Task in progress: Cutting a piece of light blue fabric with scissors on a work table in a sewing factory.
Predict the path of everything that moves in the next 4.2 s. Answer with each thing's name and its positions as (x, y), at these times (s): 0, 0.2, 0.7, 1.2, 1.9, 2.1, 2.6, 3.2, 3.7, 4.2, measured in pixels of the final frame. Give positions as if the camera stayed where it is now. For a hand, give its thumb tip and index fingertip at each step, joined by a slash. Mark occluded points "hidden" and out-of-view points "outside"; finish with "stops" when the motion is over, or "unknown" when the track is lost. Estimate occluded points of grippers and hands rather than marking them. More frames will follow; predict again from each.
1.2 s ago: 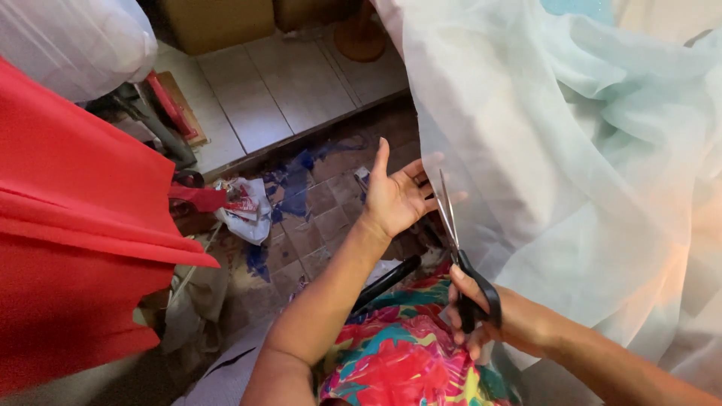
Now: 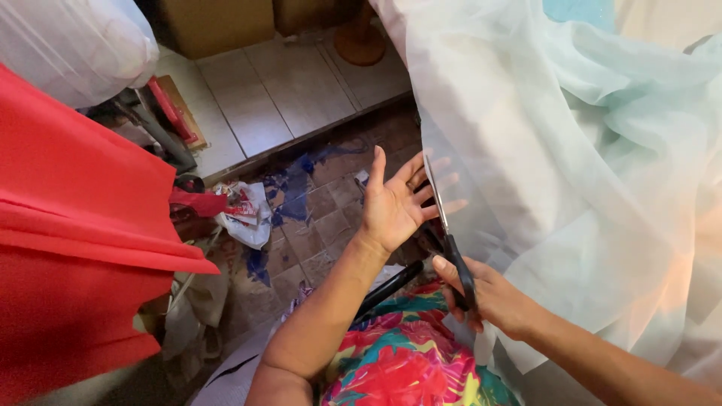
black-handled scissors: (449, 239) (450, 240) (444, 229) (450, 228) (446, 217) (446, 217) (443, 207) (432, 236) (454, 316) (476, 342)
sheer light blue fabric: (561, 167) (562, 168) (562, 168) (563, 169) (563, 171) (562, 171) (563, 173) (564, 175) (564, 179) (571, 188)
left hand: (379, 149)/(434, 151) (378, 149)/(435, 150) (375, 149)/(431, 151) (374, 125)/(428, 129) (366, 127)/(424, 130) (366, 127)/(424, 130) (363, 126)/(422, 126) (364, 126)/(420, 127) (367, 119)/(428, 126) (428, 165)/(447, 175)
right hand: (433, 258)/(448, 285) (433, 260)/(452, 289) (430, 244)/(446, 289) (436, 243)/(444, 277) (432, 228)/(439, 262) (434, 233)/(441, 266) (430, 216)/(437, 250) (420, 259)/(445, 293) (456, 353)/(466, 352) (482, 384)/(486, 379)

